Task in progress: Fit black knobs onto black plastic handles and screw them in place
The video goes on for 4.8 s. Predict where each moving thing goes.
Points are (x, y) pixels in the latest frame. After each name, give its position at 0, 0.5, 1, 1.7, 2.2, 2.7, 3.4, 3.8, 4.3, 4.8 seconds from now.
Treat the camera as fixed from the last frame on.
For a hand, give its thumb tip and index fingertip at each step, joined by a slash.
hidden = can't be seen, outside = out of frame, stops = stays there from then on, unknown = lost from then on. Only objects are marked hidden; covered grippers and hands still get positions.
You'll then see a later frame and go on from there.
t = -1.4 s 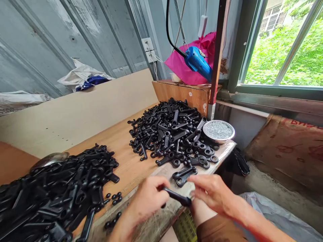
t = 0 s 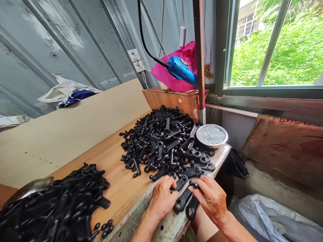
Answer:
black plastic handle: (180, 183) hidden hidden hidden (173, 183) stops
black plastic handle: (184, 197) hidden hidden hidden (180, 189) (182, 185) (181, 177) (181, 181) (181, 186) (181, 186)
black plastic handle: (193, 205) (190, 201) (188, 195) (188, 189) (185, 197) (187, 191) (185, 184) (182, 185) (185, 195) (185, 195)
black plastic handle: hidden hidden hidden (203, 197) (195, 188) (194, 198) (189, 195) (189, 204) (192, 202) (192, 202)
left hand: (172, 194)/(175, 194) (186, 209)/(186, 188) (184, 206)/(185, 185) (186, 197)/(185, 179) (163, 208)/(165, 193) (181, 199)/(176, 182) (179, 189)/(176, 176) (184, 192)/(178, 178) unknown
right hand: (195, 185)/(196, 188) (191, 184)/(194, 187) (199, 171)/(197, 174) (198, 214)/(209, 222) (183, 211)/(191, 212) (197, 185)/(195, 179) (191, 178)/(191, 177) (190, 183)/(192, 181) (138, 236)/(135, 226) (111, 234)/(114, 231)

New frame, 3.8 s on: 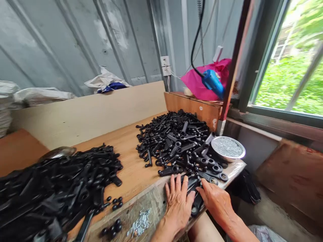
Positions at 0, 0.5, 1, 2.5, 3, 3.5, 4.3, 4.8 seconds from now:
black plastic handle: (192, 185) (195, 195) stops
black plastic handle: hidden hidden hidden outside outside outside outside (166, 172)
small black knob: hidden hidden hidden hidden (159, 239) outside (176, 237) hidden
right hand: (202, 185)/(203, 184) (150, 213)/(147, 205) (122, 207)/(125, 205) unknown

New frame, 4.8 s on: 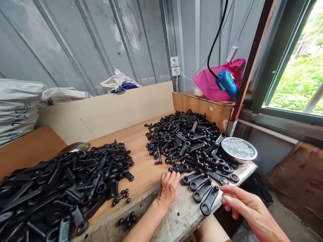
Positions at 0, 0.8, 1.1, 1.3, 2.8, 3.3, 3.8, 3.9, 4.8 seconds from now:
black plastic handle: (175, 170) (185, 174) (182, 177) stops
black plastic handle: hidden hidden hidden (64, 223) (135, 210) (167, 223) outside outside (165, 233)
small black knob: hidden hidden hidden hidden (166, 207) (183, 213) outside outside (180, 219)
left hand: (176, 182)/(181, 176) (182, 169)/(182, 172) (117, 192)/(125, 189) (79, 224)/(90, 216) (137, 225)/(141, 205) (173, 235)/(180, 210) outside outside (168, 236)/(164, 214)
right hand: (224, 196)/(217, 191) (220, 190)/(216, 187) unknown

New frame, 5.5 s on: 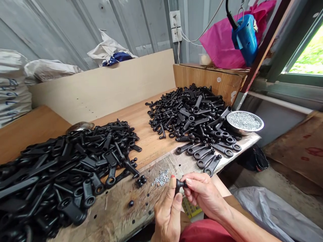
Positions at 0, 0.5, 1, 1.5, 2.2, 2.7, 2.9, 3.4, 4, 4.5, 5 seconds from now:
black plastic handle: (176, 189) (181, 183) (169, 144) (175, 145) (179, 146) stops
black plastic handle: (132, 169) (132, 169) (132, 169) (132, 169) (132, 169) (132, 169) (132, 169) (133, 174) (145, 191) (179, 198) (179, 185)
small black knob: (185, 184) (186, 179) (176, 146) (179, 143) hidden hidden hidden hidden hidden hidden hidden
small black knob: (131, 203) (131, 203) (131, 203) (131, 203) (131, 203) (131, 203) (137, 204) (158, 208) (187, 194) (199, 184) (191, 177)
left hand: (176, 196)/(173, 178) (180, 192)/(176, 177) (173, 144)/(171, 148) (175, 142)/(172, 143) (149, 143)/(148, 145) unknown
right hand: (186, 180)/(181, 184) (187, 173)/(182, 180) (230, 162)/(220, 159) (225, 167)/(218, 166) unknown

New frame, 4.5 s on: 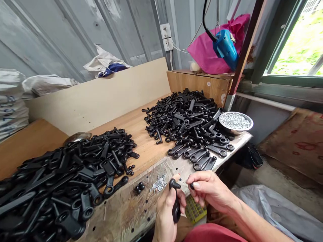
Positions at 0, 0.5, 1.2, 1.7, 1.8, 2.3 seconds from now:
black plastic handle: (175, 201) (175, 189) (181, 192) (185, 182) (184, 179) (183, 178)
small black knob: (192, 186) (185, 180) (188, 184) (190, 178) (191, 177) (198, 174)
left hand: (173, 187)/(179, 177) (178, 187)/(174, 174) (181, 194)/(177, 177) (186, 185)/(180, 168) (184, 181)/(182, 165) (186, 180)/(183, 167)
right hand: (193, 187)/(187, 185) (188, 175)/(183, 180) (190, 180)/(184, 185) (190, 172)/(188, 183) (191, 172)/(188, 181) (199, 176)/(193, 182)

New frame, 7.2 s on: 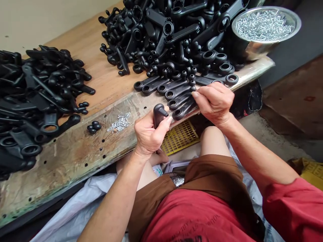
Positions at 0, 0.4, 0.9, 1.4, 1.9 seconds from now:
black plastic handle: (159, 115) (160, 114) (161, 114) (162, 113) (165, 110)
left hand: (169, 118)/(170, 113) (170, 118)/(170, 114) (169, 118)/(171, 120) (169, 119)/(171, 118) (170, 118)/(173, 112)
right hand: (195, 92)/(199, 98) (191, 91)/(194, 96) (191, 91)/(193, 94) (193, 92)/(194, 93) (194, 92)/(196, 93)

